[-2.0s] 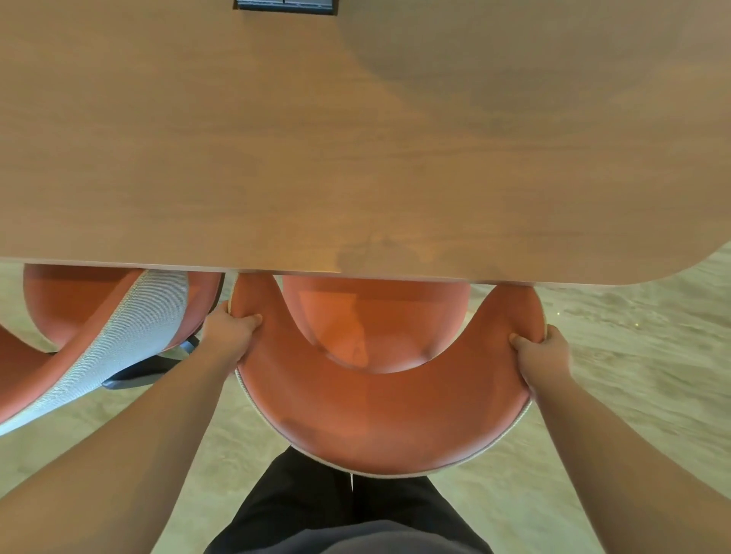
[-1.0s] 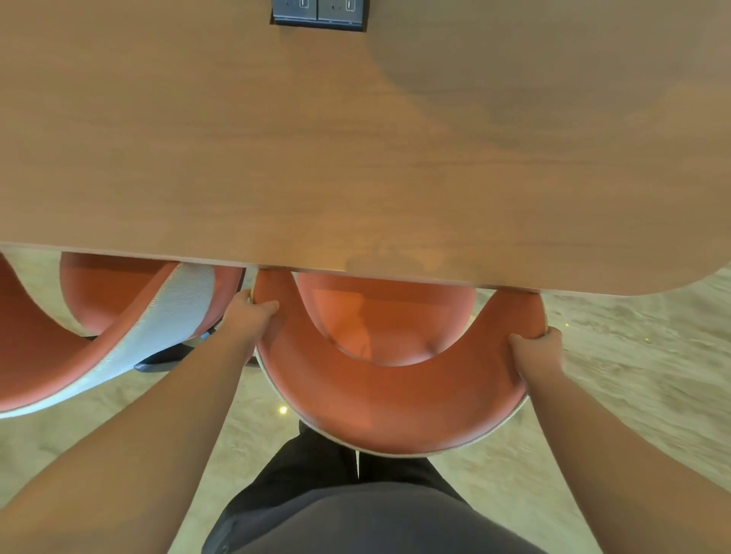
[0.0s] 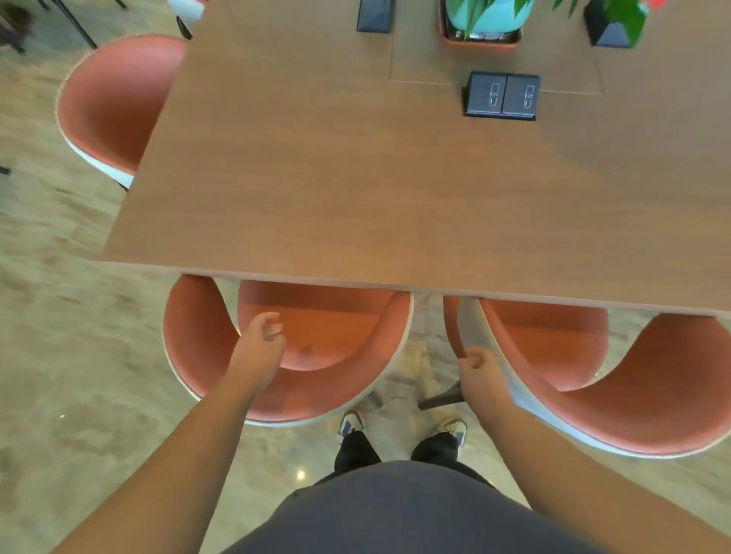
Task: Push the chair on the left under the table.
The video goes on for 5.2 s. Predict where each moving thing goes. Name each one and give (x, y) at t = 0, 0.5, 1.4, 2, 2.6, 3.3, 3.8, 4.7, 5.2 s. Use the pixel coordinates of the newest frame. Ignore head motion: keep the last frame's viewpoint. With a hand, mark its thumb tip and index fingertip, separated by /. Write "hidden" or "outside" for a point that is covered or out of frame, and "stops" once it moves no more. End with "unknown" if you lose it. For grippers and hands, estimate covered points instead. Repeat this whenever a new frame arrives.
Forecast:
orange tub chair with pale back: (291, 354) (306, 357) (303, 363) (324, 368) (332, 363) (332, 362) (326, 355) stops
left hand: (280, 335)/(278, 316) (189, 351)/(151, 329) (195, 329)/(182, 326) (216, 331)/(206, 327) (232, 325)/(220, 320) (237, 321)/(221, 321) (238, 336)/(226, 327) (686, 436)/(708, 437) outside
right hand: (467, 367)/(465, 351) (385, 345)/(411, 337) (388, 332)/(403, 327) (415, 342)/(431, 336) (425, 334)/(439, 331) (424, 329)/(445, 330) (429, 354)/(440, 340) outside outside

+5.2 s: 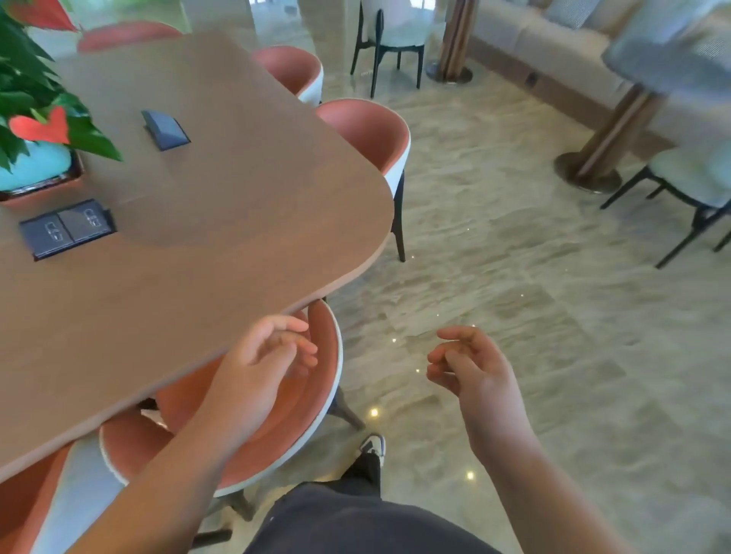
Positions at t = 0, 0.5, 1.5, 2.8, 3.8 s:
left hand: (289, 342)/(308, 331) (432, 201)/(447, 191) (496, 110)/(503, 103) (429, 84)/(425, 80) (397, 153)/(400, 170)
right hand: (452, 356)/(438, 338) (552, 219)/(544, 203) (574, 118)/(567, 108) (427, 51)/(422, 50) (334, 98)/(321, 100)

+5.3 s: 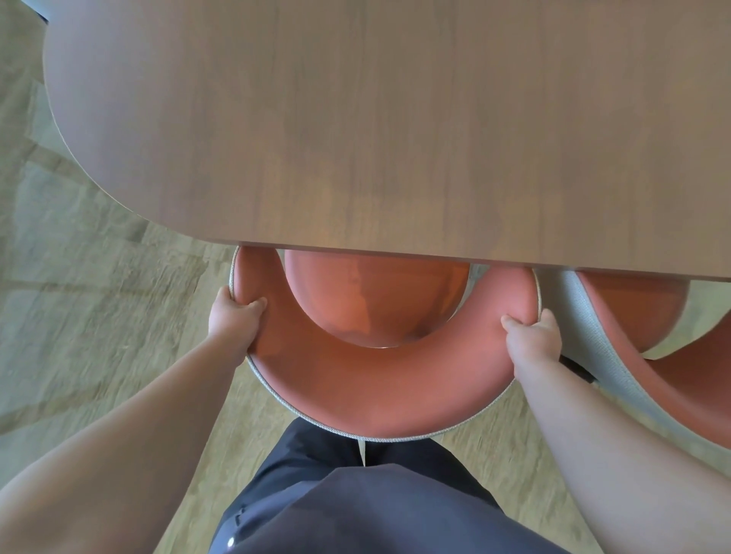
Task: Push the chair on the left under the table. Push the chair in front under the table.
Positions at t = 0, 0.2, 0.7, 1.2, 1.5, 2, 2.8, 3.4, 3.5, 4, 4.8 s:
orange tub chair with pale back: (645, 348) (645, 348) (645, 348) (645, 348) (645, 348) (645, 348) (645, 348) (673, 362) (666, 363) (655, 362) (622, 360)
left hand: (261, 298)/(248, 297) (264, 294)/(249, 295) (263, 297)/(245, 293) (210, 403)/(217, 378) (195, 537)/(211, 509) outside (656, 351)/(670, 332) (633, 320)/(591, 316) (628, 314)/(579, 313) (603, 314)/(586, 309) (583, 308)/(567, 310)
right hand: (505, 315)/(541, 311) (505, 312)/(541, 309) (512, 318)/(535, 312) (469, 355)/(455, 338) (468, 426)/(447, 407) (633, 514)/(615, 493) outside outside outside outside outside

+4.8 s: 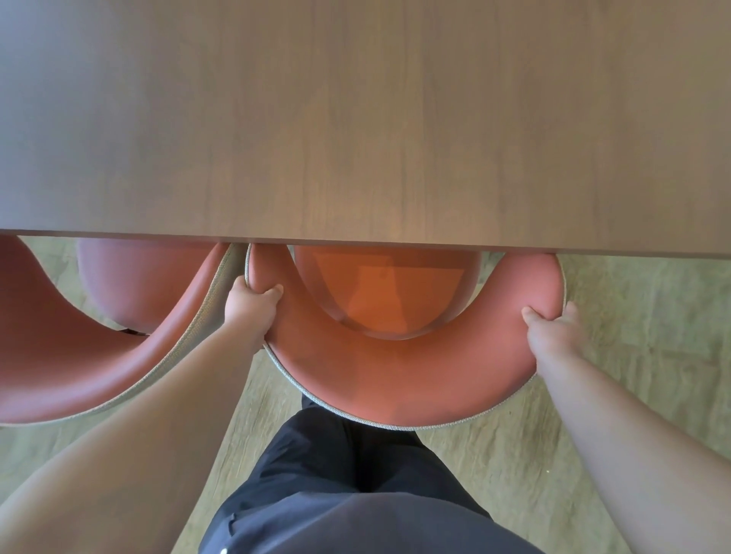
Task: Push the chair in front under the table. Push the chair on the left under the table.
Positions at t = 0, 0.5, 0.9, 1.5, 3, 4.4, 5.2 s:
orange tub chair with pale back: (402, 337) (398, 335) (402, 334) (672, 214) stops
left hand: (278, 281)/(265, 284) (283, 276)/(260, 282) (257, 312)/(259, 294) (220, 482)/(233, 463) outside outside outside
right hand: (526, 307)/(552, 305) (520, 303)/(556, 310) (533, 326)/(555, 313) (545, 486)/(552, 466) outside outside outside

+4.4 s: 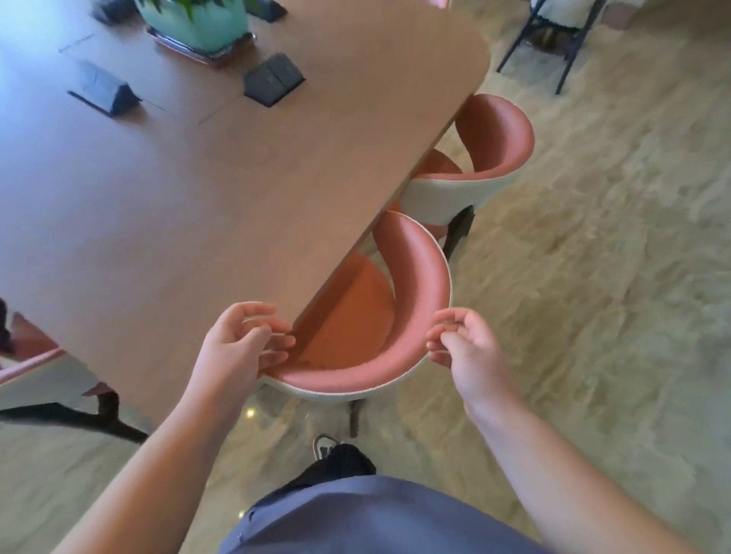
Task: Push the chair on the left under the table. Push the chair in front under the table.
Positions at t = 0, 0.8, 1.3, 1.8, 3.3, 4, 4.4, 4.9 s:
orange tub chair with pale back: (365, 308) (365, 308) (365, 308) (384, 310) (394, 300) (385, 297) stops
left hand: (258, 333)/(272, 314) (275, 348)/(276, 328) (320, 348)/(301, 346) (311, 357)/(296, 389) (317, 349)/(305, 362) (350, 348)/(335, 342) (420, 341)/(410, 323) (469, 275)/(459, 256)
right hand: (445, 340)/(434, 320) (386, 241)/(370, 236) (403, 214)/(392, 211) (390, 235)/(405, 225) (403, 221)/(410, 216) (422, 216)/(409, 206) (464, 214)/(449, 209) (495, 169)/(481, 162)

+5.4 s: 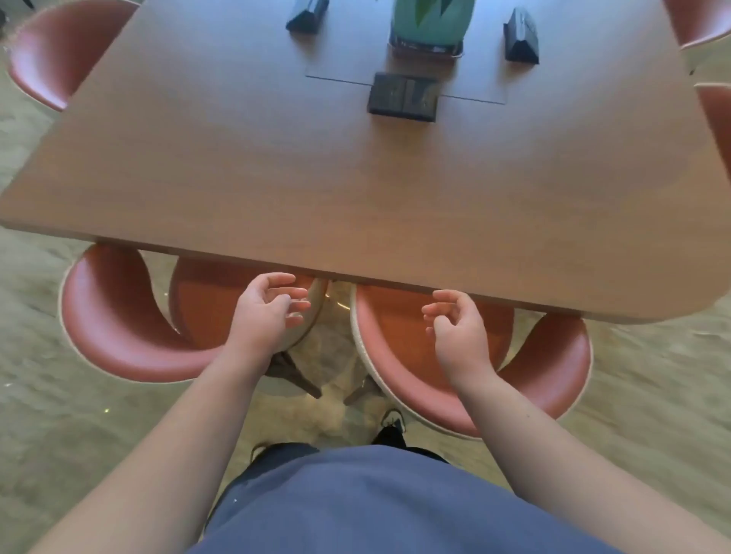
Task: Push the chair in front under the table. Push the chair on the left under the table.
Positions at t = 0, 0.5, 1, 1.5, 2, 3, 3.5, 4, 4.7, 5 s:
orange tub chair with pale back: (468, 366) (468, 366) (453, 376) (457, 377) (442, 376) (446, 367) (446, 353) stops
left hand: (278, 301)/(291, 283) (371, 316)/(357, 298) (385, 314)/(356, 312) (377, 315)/(364, 309) (357, 319)/(346, 315) (348, 325)/(337, 308) (325, 404)/(336, 389) (414, 551)/(453, 553) outside outside
right hand: (443, 322)/(434, 300) (562, 359)/(560, 341) (556, 353)/(584, 363) (564, 359)/(576, 357) (546, 357)/(558, 354) (552, 362)/(570, 358) (539, 435)/(534, 412) outside outside outside

